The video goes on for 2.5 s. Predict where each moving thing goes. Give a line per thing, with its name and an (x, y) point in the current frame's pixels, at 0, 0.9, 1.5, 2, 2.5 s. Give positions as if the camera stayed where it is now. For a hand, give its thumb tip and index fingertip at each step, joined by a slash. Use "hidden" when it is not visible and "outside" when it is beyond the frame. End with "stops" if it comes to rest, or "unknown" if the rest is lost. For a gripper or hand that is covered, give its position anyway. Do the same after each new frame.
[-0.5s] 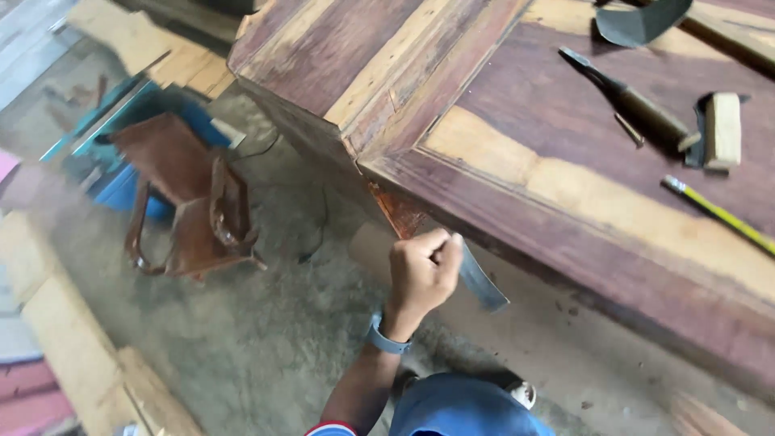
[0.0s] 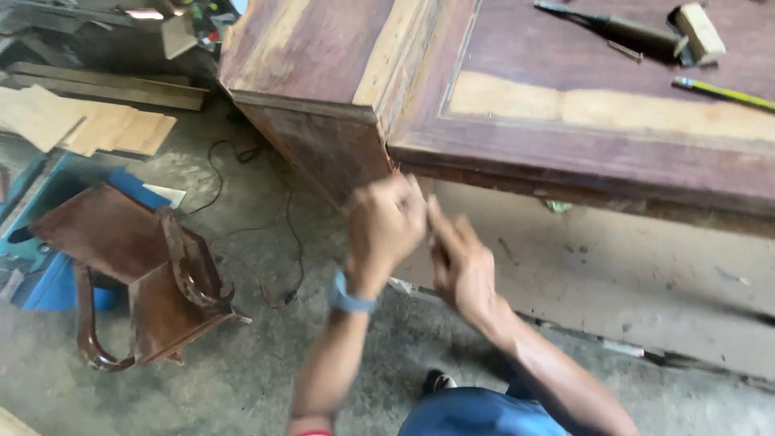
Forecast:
flat metal scraper blade: (434, 242) (383, 133) hidden hidden (389, 116)
left hand: (408, 175)/(398, 204) (292, 85)/(307, 72) stops
right hand: (435, 238)/(432, 202) (390, 156)/(396, 98) (387, 155)/(388, 106) (393, 152)/(388, 101) (401, 149)/(391, 99)

